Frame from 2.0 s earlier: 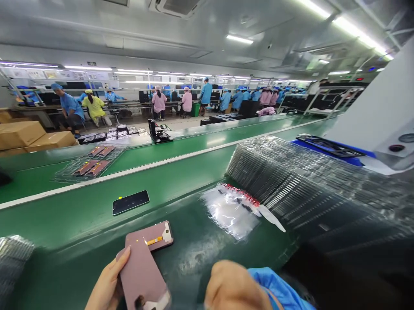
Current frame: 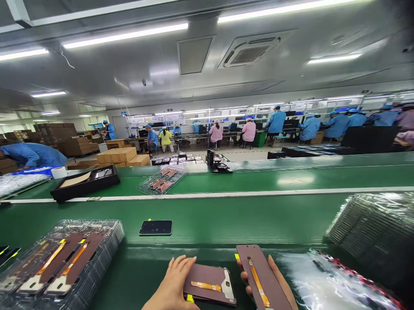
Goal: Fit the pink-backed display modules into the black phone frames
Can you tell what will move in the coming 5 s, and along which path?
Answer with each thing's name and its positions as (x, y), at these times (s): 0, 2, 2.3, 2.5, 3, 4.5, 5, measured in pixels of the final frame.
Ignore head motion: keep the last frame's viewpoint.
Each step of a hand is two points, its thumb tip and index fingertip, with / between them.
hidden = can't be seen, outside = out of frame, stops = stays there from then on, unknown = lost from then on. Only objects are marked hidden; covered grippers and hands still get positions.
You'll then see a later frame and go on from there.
left hand: outside/(197, 260) (185, 270)/(186, 262) stops

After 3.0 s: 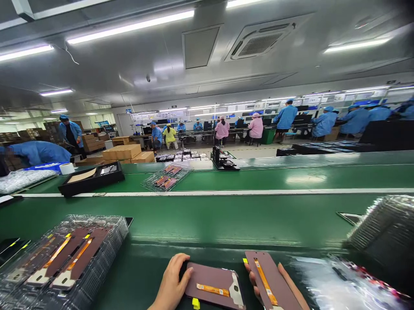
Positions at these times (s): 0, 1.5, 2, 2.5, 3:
right hand: (271, 264)/(248, 255) (267, 266)/(251, 264) stops

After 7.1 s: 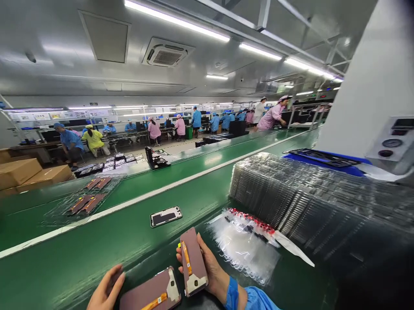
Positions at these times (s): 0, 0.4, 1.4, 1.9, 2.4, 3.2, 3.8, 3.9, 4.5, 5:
pink-backed display module: (193, 261) (193, 258) (191, 280) outside outside outside outside stops
black phone frame: (166, 217) (160, 219) outside hidden hidden outside outside outside outside outside
right hand: (197, 233)/(181, 245) (197, 236)/(184, 245) (196, 244)/(183, 252) outside/(176, 288) outside outside outside outside outside outside

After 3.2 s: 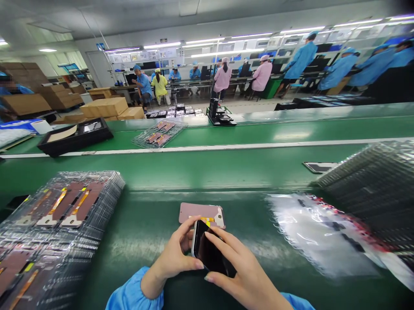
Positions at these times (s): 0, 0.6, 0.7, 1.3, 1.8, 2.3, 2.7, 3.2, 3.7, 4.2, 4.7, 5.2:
pink-backed display module: (212, 250) (214, 249) (215, 250) (216, 249) (218, 250) (208, 243) (210, 225) (212, 213) (184, 179) (130, 168) stops
black phone frame: (199, 250) (201, 249) (202, 249) (206, 249) (213, 249) (208, 243) (210, 225) (212, 213) (184, 181) (130, 169) stops
pink-backed display module: (84, 203) (84, 203) (84, 203) (84, 203) (84, 203) (84, 203) (84, 203) (84, 203) (84, 203) (84, 203) (83, 203) (205, 243)
left hand: (201, 272)/(200, 218) (201, 272)/(200, 218) (201, 271)/(200, 218) (202, 274)/(201, 219) (200, 276)/(202, 220) (181, 215)/(188, 217) (188, 227)/(202, 231) (207, 246)/(199, 259) (175, 169)/(176, 169) (119, 174)/(114, 172) (85, 193)/(76, 199) (194, 238)/(200, 235)
right hand: (208, 272)/(207, 234) (207, 273)/(206, 235) (207, 273)/(206, 235) (208, 275)/(206, 237) (206, 286)/(206, 237) (223, 242)/(207, 232) (225, 242)/(211, 238) (228, 235)/(214, 223) (213, 221)/(207, 209) (213, 230)/(210, 215) (212, 233)/(208, 218) (225, 229)/(218, 220)

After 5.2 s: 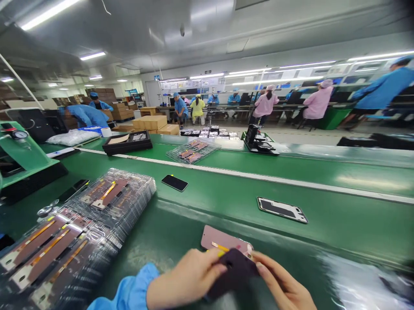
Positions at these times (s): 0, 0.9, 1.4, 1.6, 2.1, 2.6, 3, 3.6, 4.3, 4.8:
pink-backed display module: (232, 272) (246, 294) (242, 287) (245, 289) (230, 254) (245, 249) (287, 266) (300, 267) (293, 281) (268, 291)
clear protective film: hidden (245, 294) (240, 281) (233, 294) outside (385, 290) hidden hidden hidden hidden
black phone frame: (282, 210) (282, 210) (282, 210) (282, 210) (282, 210) (282, 210) (282, 210) (218, 189) (268, 279) (272, 282)
left hand: (220, 262)/(226, 262) (244, 283)/(235, 292) (236, 256)/(242, 276) (248, 264)/(242, 274) (232, 224)/(226, 232) (239, 220)/(237, 223) (271, 225)/(269, 238) (205, 189)/(202, 183) (212, 272)/(216, 230) (220, 288)/(225, 238)
right hand: (259, 266)/(249, 254) (253, 255)/(246, 255) (256, 294)/(238, 280) (250, 299)/(237, 296) outside (380, 249)/(386, 247) (300, 247)/(258, 252) (306, 247)/(271, 242) (299, 308)/(287, 255) outside/(257, 268)

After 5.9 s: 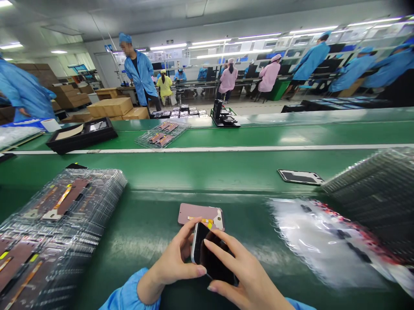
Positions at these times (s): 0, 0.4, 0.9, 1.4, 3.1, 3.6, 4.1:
pink-backed display module: (215, 254) (216, 254) (219, 256) (217, 247) (192, 207) (188, 174) (188, 174)
black phone frame: (201, 252) (203, 252) (210, 253) (214, 247) (191, 208) (188, 176) (188, 176)
left hand: (203, 276)/(202, 219) (205, 279)/(203, 219) (207, 286)/(205, 223) (202, 251)/(203, 216) (174, 275)/(178, 248) unknown
right hand: (212, 281)/(206, 242) (213, 281)/(206, 244) (214, 285)/(206, 245) (208, 280)/(208, 235) (206, 217)/(202, 215) (216, 172)/(221, 165) (204, 219)/(198, 214)

